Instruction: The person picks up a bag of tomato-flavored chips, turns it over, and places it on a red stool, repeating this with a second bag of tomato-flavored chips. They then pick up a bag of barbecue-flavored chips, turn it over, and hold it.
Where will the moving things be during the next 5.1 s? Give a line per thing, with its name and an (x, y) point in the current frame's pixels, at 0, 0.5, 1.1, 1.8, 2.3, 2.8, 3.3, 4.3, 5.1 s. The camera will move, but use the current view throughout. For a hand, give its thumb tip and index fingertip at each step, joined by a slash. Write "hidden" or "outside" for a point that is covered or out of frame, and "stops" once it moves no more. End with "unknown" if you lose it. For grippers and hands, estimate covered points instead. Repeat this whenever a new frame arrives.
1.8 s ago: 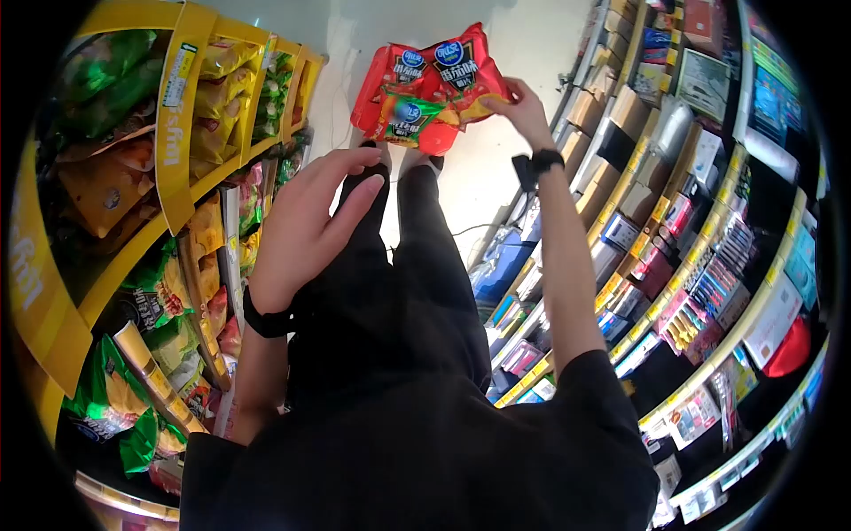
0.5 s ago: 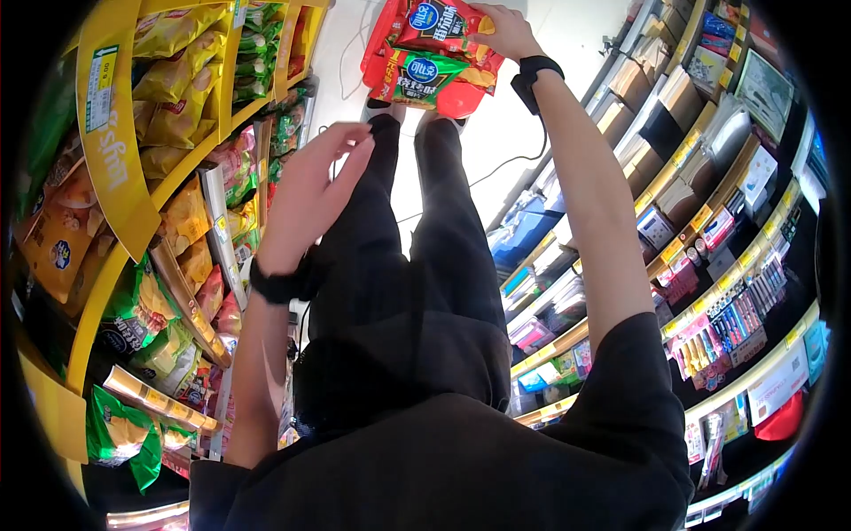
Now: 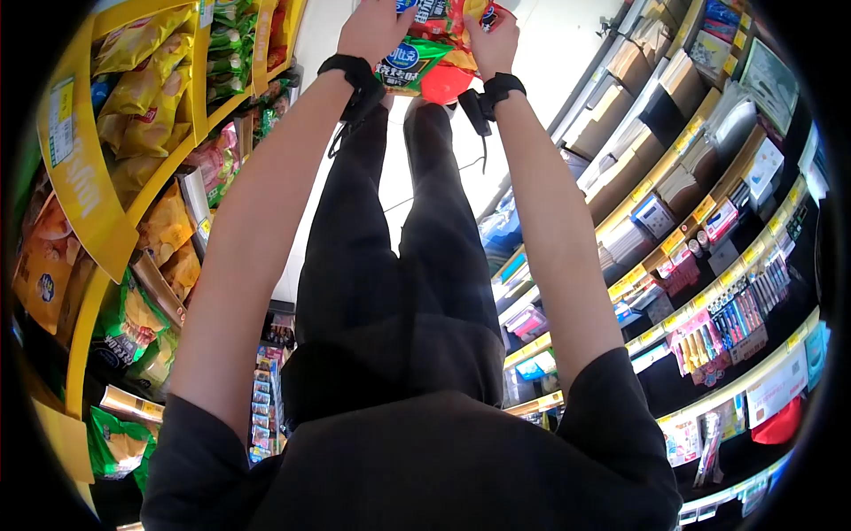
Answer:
left hand: (411, 13)/outside (408, 14)/outside (345, 83)/(324, 81) (294, 140)/(294, 139) (227, 193)/(236, 200) (267, 269)/(269, 263) (324, 320)/(326, 313) (356, 328)/(355, 317) (337, 347)/(342, 338)
right hand: (463, 16)/(494, 11) (471, 31)/(485, 28) (475, 107)/(477, 110) (453, 157)/(456, 151) (494, 262)/(489, 264) (492, 199)/(490, 189) (508, 201)/(506, 194) (471, 185)/(471, 176) (394, 236)/(400, 226)

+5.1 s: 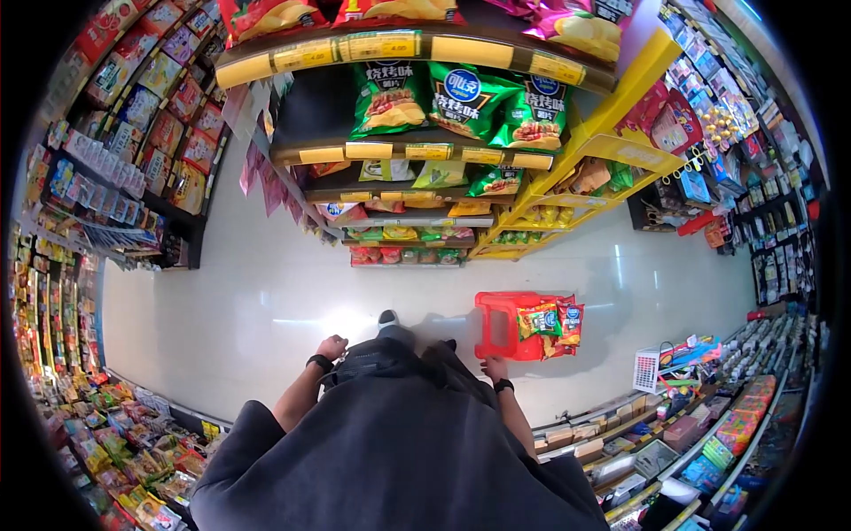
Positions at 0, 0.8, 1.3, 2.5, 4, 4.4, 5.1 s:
green barbecue-flavored chip bag: (390, 94) (390, 94) (390, 94) (353, 88) (296, 190) (272, 203) (309, 204)
left hand: (348, 340)/(344, 343) (295, 319)/(296, 322) (303, 211)/(305, 206) (340, 99)/(319, 90) (246, 245)/(231, 220) (204, 287)/(193, 248) (249, 300)/(209, 247)
right hand: (486, 354)/(484, 357) (433, 279)/(434, 278) (398, 145)/(409, 127) (352, 115)/(360, 88) (319, 241)/(344, 178) (310, 306)/(325, 199) (328, 287)/(350, 212)

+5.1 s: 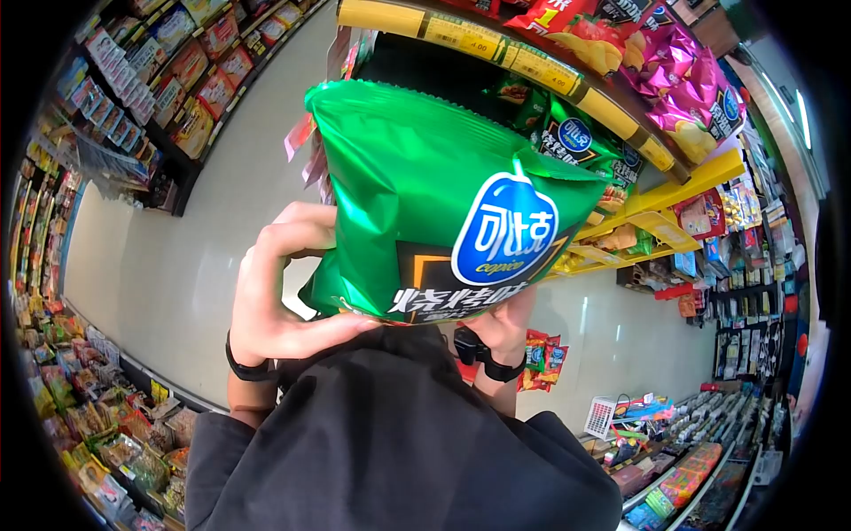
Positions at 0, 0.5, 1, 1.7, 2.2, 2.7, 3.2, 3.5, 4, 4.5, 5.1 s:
green barbecue-flavored chip bag: (445, 212) (458, 212) (417, 187) (343, 205) (528, 295) (632, 370) (622, 403) (626, 414) (652, 440) (664, 408) (650, 347)
left hand: (373, 324)/(332, 238) (370, 375)/(323, 241) (326, 371)/(325, 200) (278, 357)/(250, 236) (420, 496)/(476, 344) (595, 498)/(618, 418) (575, 490)/(583, 445) (592, 479)/(601, 434) (641, 469)/(644, 423) (664, 412)/(665, 380) (643, 338)/(647, 323)
right hand: (451, 315)/(498, 239) (467, 305)/(499, 243) (454, 268)/(470, 196) (395, 264)/(408, 200) (546, 342)/(534, 274) (607, 401)/(616, 354) (603, 435)/(621, 381) (597, 449)/(612, 405) (626, 468)/(644, 440) (640, 433)/(656, 418) (637, 361)/(645, 362)

